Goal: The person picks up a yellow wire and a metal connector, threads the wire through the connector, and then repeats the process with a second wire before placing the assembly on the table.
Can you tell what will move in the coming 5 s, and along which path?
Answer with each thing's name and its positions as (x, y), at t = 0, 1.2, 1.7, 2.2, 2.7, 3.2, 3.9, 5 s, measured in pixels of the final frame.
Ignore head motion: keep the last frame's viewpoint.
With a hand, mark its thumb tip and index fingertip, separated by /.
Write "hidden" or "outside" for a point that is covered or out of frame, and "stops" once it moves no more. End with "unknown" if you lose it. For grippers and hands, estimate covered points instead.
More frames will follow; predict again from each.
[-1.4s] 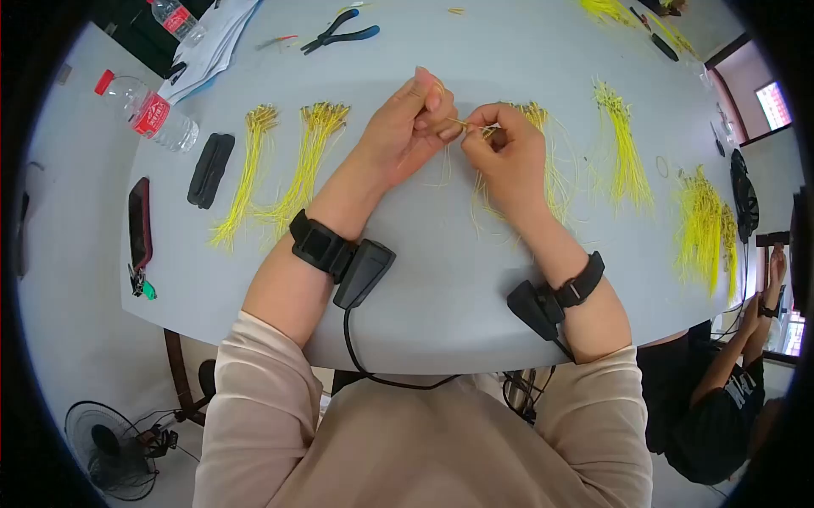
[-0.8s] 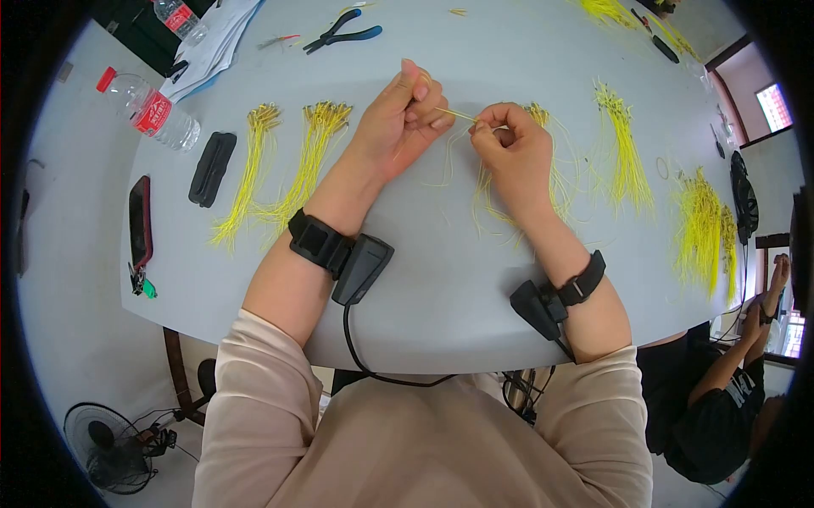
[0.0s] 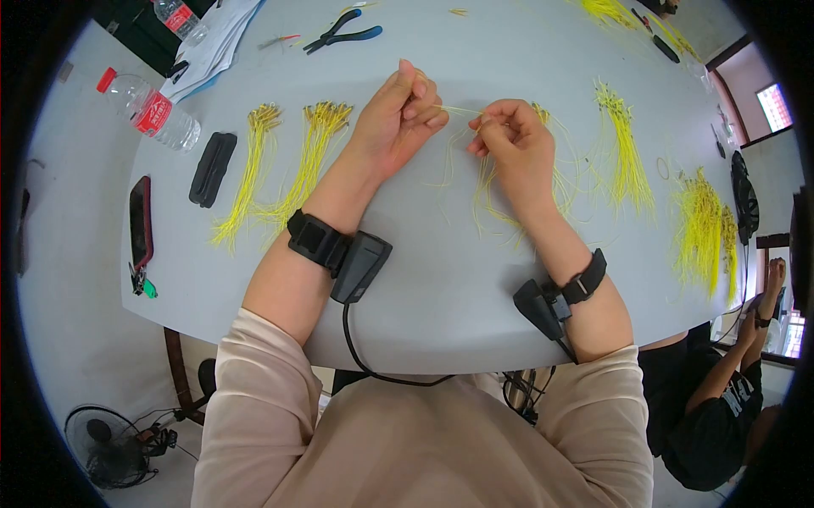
yellow wire with brass connectors: (455, 109) (480, 112) (476, 111) (471, 115) (467, 118) (470, 109) stops
left hand: (401, 58)/(415, 93) (460, 113)/(473, 104) (459, 111)/(470, 104) (448, 96)/(452, 96) (458, 109)/(460, 104) stops

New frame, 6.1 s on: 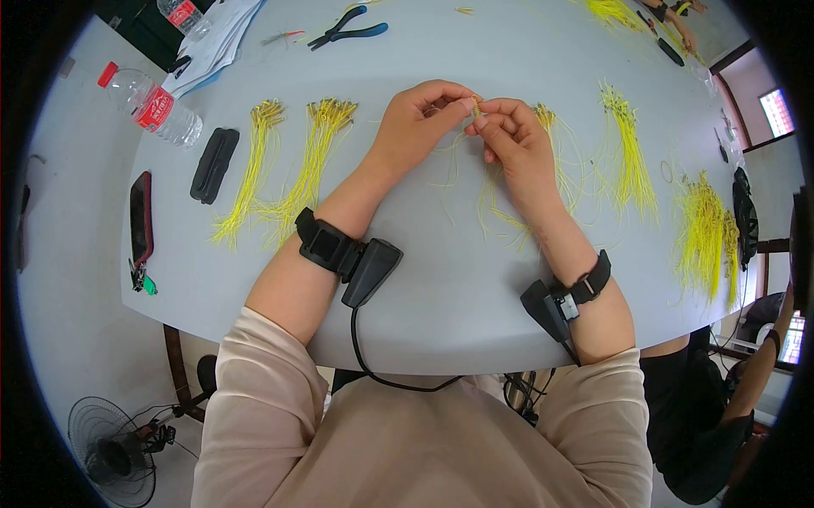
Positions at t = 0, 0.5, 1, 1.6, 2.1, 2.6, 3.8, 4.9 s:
left hand: (467, 105)/(473, 101) (460, 95)/(464, 90) (462, 96)/(467, 88) (466, 98)/(474, 95) (466, 101)/(473, 99) (471, 105)/(482, 103) (480, 118)/(486, 113) (472, 110)/(477, 108)
right hand: (483, 123)/(480, 109) (482, 121)/(480, 111) (480, 119)/(476, 117) (484, 120)/(478, 120) (480, 121)/(477, 122) (485, 118)/(479, 120) (494, 109)/(489, 106) (498, 112)/(492, 110)

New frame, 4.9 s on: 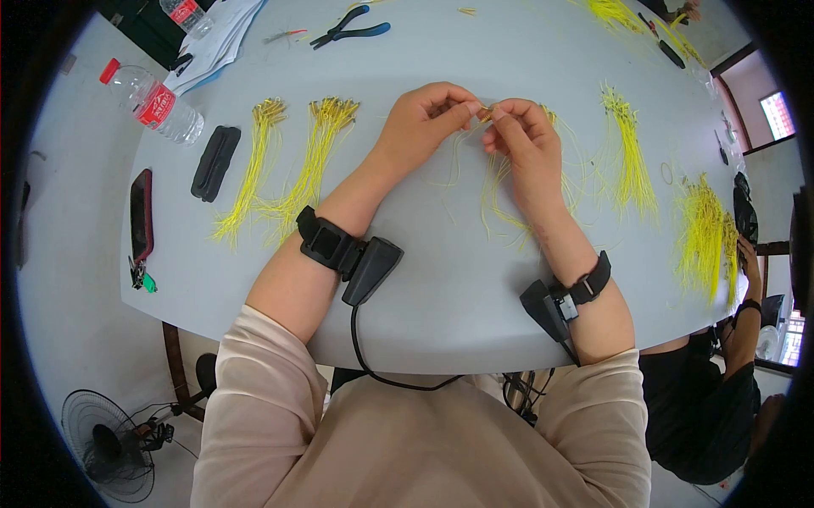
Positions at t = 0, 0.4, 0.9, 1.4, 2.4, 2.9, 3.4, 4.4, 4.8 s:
yellow wire with brass connectors: (485, 114) (484, 120) (487, 122) (483, 127) (480, 122) (482, 121) (483, 120) (474, 129) (473, 138)
left hand: (474, 110)/(479, 108) (467, 102)/(471, 102) (419, 4)/outside unknown
right hand: (499, 112)/(494, 110) (499, 114)/(494, 112) (495, 118)/(494, 113) (494, 119)/(493, 114) (493, 116)/(492, 116) (496, 118)/(493, 117) (491, 115)/(486, 114) (484, 119)/(477, 119) (485, 122)/(477, 122)

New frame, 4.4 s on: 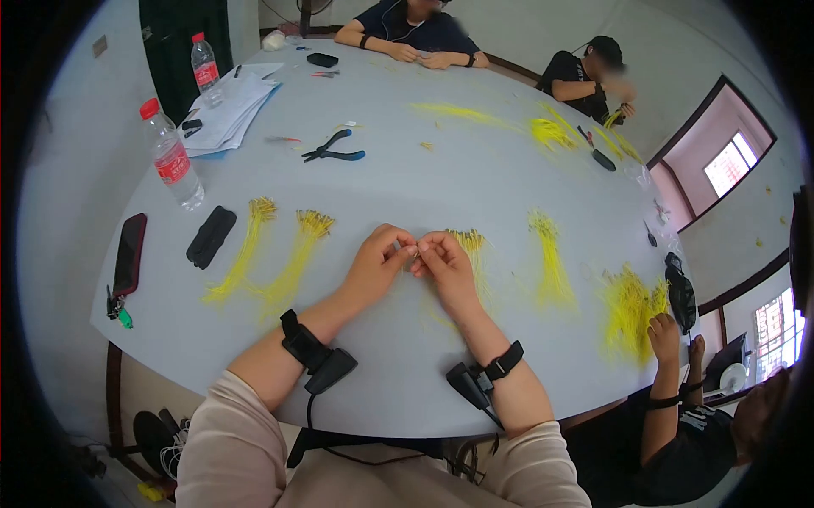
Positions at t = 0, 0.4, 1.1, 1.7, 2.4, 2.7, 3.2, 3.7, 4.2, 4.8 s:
yellow wire with brass connectors: (417, 251) (416, 258) (419, 253) (421, 251) (419, 248) (423, 247) (422, 249) (425, 246) (433, 240) (467, 236)
left hand: (411, 250)/(410, 245) (414, 251)/(414, 250) (413, 250)/(415, 248) (412, 252)/(414, 249) (404, 252)/(411, 243) (403, 253)/(412, 249) (409, 252)/(419, 254) (405, 248)/(414, 249) (379, 225)/(389, 222) (350, 208)/(350, 198)
right hand: (424, 244)/(420, 244) (425, 247)/(420, 246) (424, 250)/(421, 247) (427, 254)/(426, 247) (432, 246)/(432, 238) (434, 248)/(433, 238) (432, 249)/(431, 238) (435, 244)/(434, 235) (448, 237)/(449, 230) (485, 233)/(482, 226)

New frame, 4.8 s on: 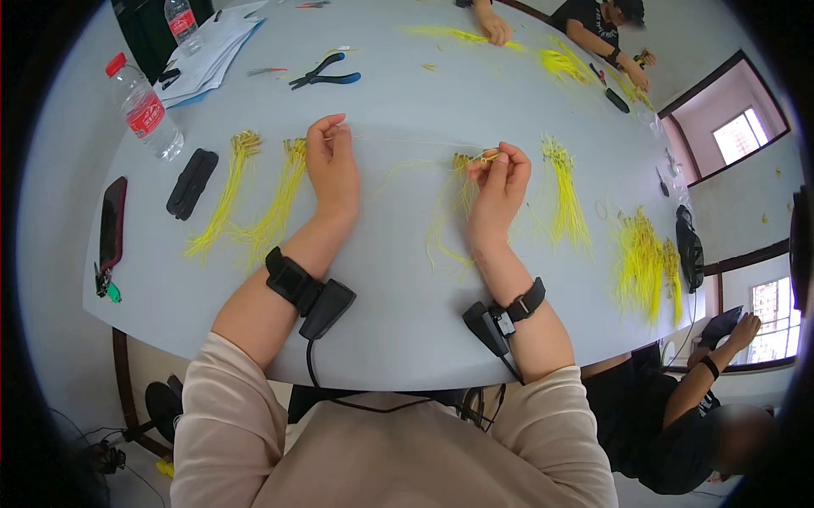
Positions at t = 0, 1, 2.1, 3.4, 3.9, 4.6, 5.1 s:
yellow wire with brass connectors: (483, 157) (422, 167) (410, 146) (412, 151) (413, 150) (406, 168) (407, 166)
thin yellow wire: hidden hidden hidden hidden (620, 187) (444, 203) (433, 195)
left hand: (344, 129)/(344, 118) (418, 164)/(422, 160) (404, 142)/(407, 137) (413, 152)/(411, 148) (409, 152)/(413, 147) (416, 159)/(426, 148) (425, 166)/(427, 169)
right hand: (503, 155)/(499, 147) (425, 175)/(435, 140) (452, 161)/(446, 155) (530, 203)/(536, 201) (645, 177)/(642, 182) (453, 176)/(444, 170) (436, 184)/(436, 185)

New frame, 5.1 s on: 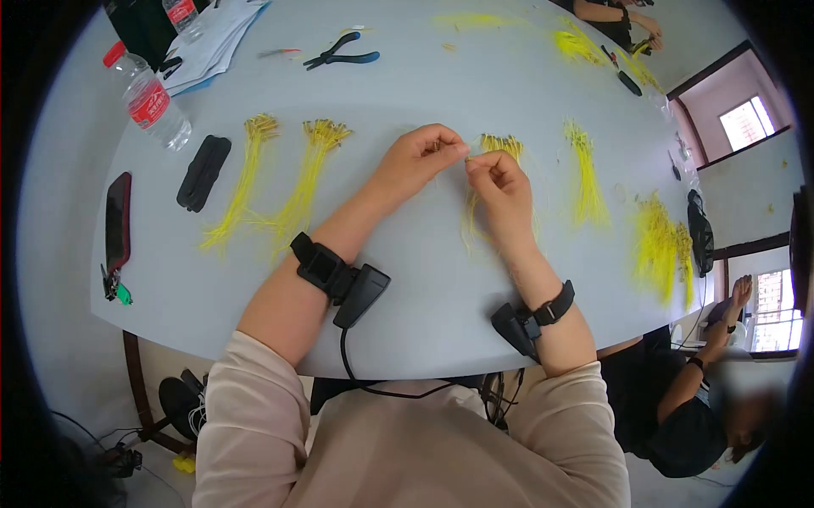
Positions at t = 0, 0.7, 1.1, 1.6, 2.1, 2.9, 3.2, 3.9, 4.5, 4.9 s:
yellow wire with brass connectors: (441, 147) (437, 151) (439, 154) (440, 155) (441, 159) (442, 153) (439, 153) (435, 173) (434, 186) (436, 187)
thin yellow wire: (468, 178) (468, 181) (467, 188) (470, 187) (473, 189) (482, 189) (480, 189) (468, 182) stops
left hand: (461, 148)/(462, 151) (462, 156)/(459, 158) (466, 158)/(462, 163) (465, 159)/(462, 163) (467, 165)/(463, 167) (467, 165)/(464, 160) (467, 162)/(463, 159) (456, 145)/(455, 159) (464, 159)/(464, 167) (466, 157)/(463, 169)

